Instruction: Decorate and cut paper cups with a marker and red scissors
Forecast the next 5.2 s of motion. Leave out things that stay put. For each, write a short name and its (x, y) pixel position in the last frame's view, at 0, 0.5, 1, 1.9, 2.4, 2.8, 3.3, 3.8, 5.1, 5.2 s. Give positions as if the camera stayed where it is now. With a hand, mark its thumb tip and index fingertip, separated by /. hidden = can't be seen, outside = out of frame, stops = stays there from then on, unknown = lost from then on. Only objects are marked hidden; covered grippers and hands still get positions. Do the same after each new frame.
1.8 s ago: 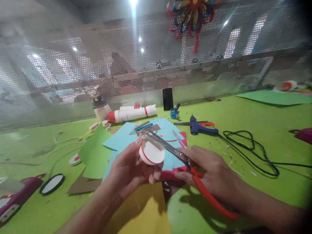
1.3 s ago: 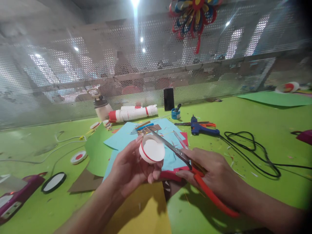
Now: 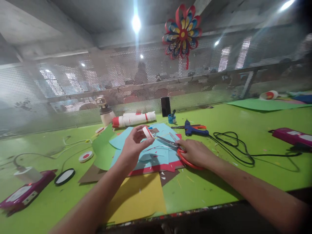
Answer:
cut white paper cup base with red rim: (148, 133) (151, 136) (154, 139) (168, 148) (155, 140) (144, 131) (136, 129) (133, 128) (137, 132) (140, 136)
large scissors with red and yellow handles: (176, 148) (177, 148) (176, 150) (186, 149) (177, 152) (178, 150) (177, 152) (180, 138) (178, 137) (178, 134)
left hand: (155, 138)/(147, 127) (156, 143)/(150, 128) (157, 146)/(155, 130) (165, 157)/(166, 134) (153, 136)/(158, 132) (140, 126)/(147, 123) (130, 127)/(133, 121) (131, 127)/(129, 119) (138, 129)/(138, 125) (140, 131)/(142, 131)
right hand: (178, 151)/(179, 146) (179, 153)/(179, 147) (179, 151)/(174, 144) (173, 158)/(168, 162) (173, 147)/(171, 145) (184, 149)/(183, 143) (182, 153)/(178, 146) (176, 145)/(174, 141) (170, 141)/(169, 135) (171, 139)/(170, 134)

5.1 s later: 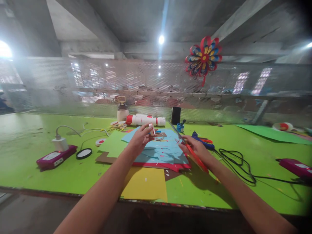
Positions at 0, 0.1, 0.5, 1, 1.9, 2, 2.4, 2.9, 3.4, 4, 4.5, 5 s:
cut white paper cup base with red rim: (152, 130) (153, 134) (162, 139) (150, 131) (162, 137) (161, 138) (162, 139) (158, 135) (149, 129) (149, 131) (149, 129) (152, 132)
large scissors with red and yellow handles: (185, 143) (186, 140) (183, 139) (187, 138) (165, 151) (164, 152) (166, 152) (162, 150) (155, 141) (155, 143) (154, 143) (157, 146)
thin yellow paper strip: hidden hidden hidden hidden hidden hidden hidden hidden (198, 159) (193, 159) (202, 165) hidden
left hand: (153, 127)/(153, 124) (154, 129)/(156, 130) (160, 134)/(166, 137) (149, 126)/(151, 128) (162, 131)/(166, 135) (161, 132)/(165, 135) (161, 132)/(166, 135) (155, 129)/(160, 133) (147, 125)/(151, 127) (147, 125)/(151, 127) (146, 124)/(150, 126) (150, 127)/(154, 129)
right hand: (178, 144)/(177, 140) (180, 142)/(178, 138) (182, 142)/(176, 141) (182, 139)/(181, 137) (168, 157)/(168, 149) (171, 151)/(172, 147) (174, 149)/(171, 147) (170, 160)/(167, 158) (207, 157)/(206, 155) (194, 164)/(195, 158) (207, 168)/(207, 164) outside

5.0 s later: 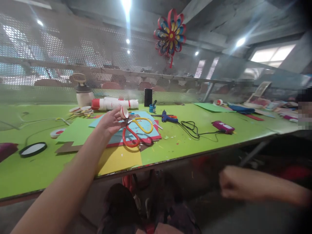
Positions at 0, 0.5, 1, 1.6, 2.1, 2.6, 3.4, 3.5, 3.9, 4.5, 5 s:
cut white paper cup base with red rim: (124, 113) (122, 113) (125, 113) (120, 111) (117, 111) (120, 113) (120, 113) (122, 114) (129, 111) (126, 106) (129, 94)
large scissors with red and yellow handles: (131, 126) (129, 125) (131, 127) (128, 124) (126, 123) (127, 126) (125, 124) (127, 124) (136, 126) (154, 112) (154, 110)
left hand: (121, 109)/(126, 110) (120, 109)/(123, 111) (122, 109)/(126, 111) (116, 106)/(119, 108) (113, 107)/(118, 108) (117, 109)/(121, 111) (118, 108)/(120, 111) (121, 108)/(122, 111) (127, 106)/(132, 109) (122, 102)/(126, 101) (129, 94)/(127, 87)
right hand: (225, 192)/(232, 195) (171, 131)/(171, 127) (177, 140)/(176, 138) (215, 170)/(211, 166) (167, 166)/(163, 153) (149, 173)/(146, 154) (134, 135)/(132, 121) (131, 135)/(130, 120) (135, 126)/(136, 120) (155, 110)/(147, 115) (156, 107)/(151, 119)

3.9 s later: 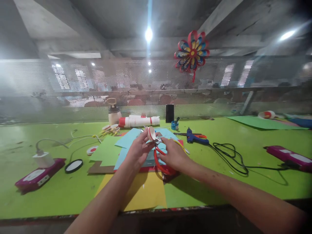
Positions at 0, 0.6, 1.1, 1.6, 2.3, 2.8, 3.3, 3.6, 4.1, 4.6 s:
cut white paper cup base with red rim: (152, 134) (148, 129) (152, 117) (150, 123) (152, 124) (149, 123) (147, 127) stops
large scissors with red and yellow handles: (158, 148) (179, 137) (180, 135) (177, 146) (180, 146) (180, 152) (177, 154) (177, 156) stops
left hand: (149, 129)/(154, 131) (145, 126)/(148, 124) (152, 118)/(150, 110) (153, 126)/(151, 118) (152, 124)/(152, 118) (151, 126)/(150, 118) (148, 131)/(151, 122) (148, 132)/(152, 123) stops
right hand: (157, 149)/(158, 141) (181, 135)/(171, 139) (182, 132)/(177, 146) (181, 148)/(169, 149) (183, 146)/(171, 149) (175, 159)/(173, 157) (176, 167)/(172, 160) (175, 167)/(170, 160) (173, 167)/(172, 169) (174, 170)/(173, 164)

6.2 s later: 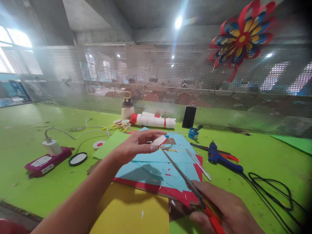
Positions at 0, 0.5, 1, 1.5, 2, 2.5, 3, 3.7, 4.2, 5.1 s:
large scissors with red and yellow handles: (196, 191) (194, 190) (196, 190) (196, 190) (201, 190) (202, 195) (202, 198) (202, 199) (202, 199) (199, 195)
left hand: (159, 150)/(167, 136) (159, 150)/(167, 136) (158, 149)/(166, 134) (152, 133)/(159, 127) (155, 138)/(160, 131) (158, 150)/(166, 136) (159, 152)/(169, 137) (156, 152)/(168, 135) (157, 154)/(169, 138) (156, 150)/(165, 137)
right hand: (192, 213)/(189, 194) (191, 212)/(188, 189) (191, 208)/(190, 184) (190, 206)/(190, 184) (193, 201)/(187, 196) (205, 209)/(184, 207) (200, 214)/(181, 205) (198, 212)/(189, 214) (194, 212)/(190, 215) (192, 210)/(188, 212)

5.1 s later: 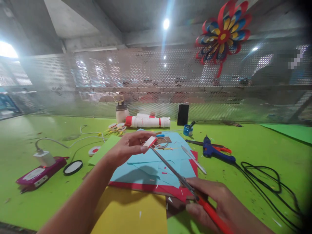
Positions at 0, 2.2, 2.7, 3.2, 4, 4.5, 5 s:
cut white paper cup base with red rim: (150, 142) (148, 146) (147, 149) (148, 143) (154, 141) stops
left hand: (148, 150)/(156, 136) (146, 153)/(159, 142) (143, 151)/(158, 141) (144, 149)/(153, 135) (158, 153)/(159, 131) (160, 156)/(161, 134) (160, 154)/(160, 134)

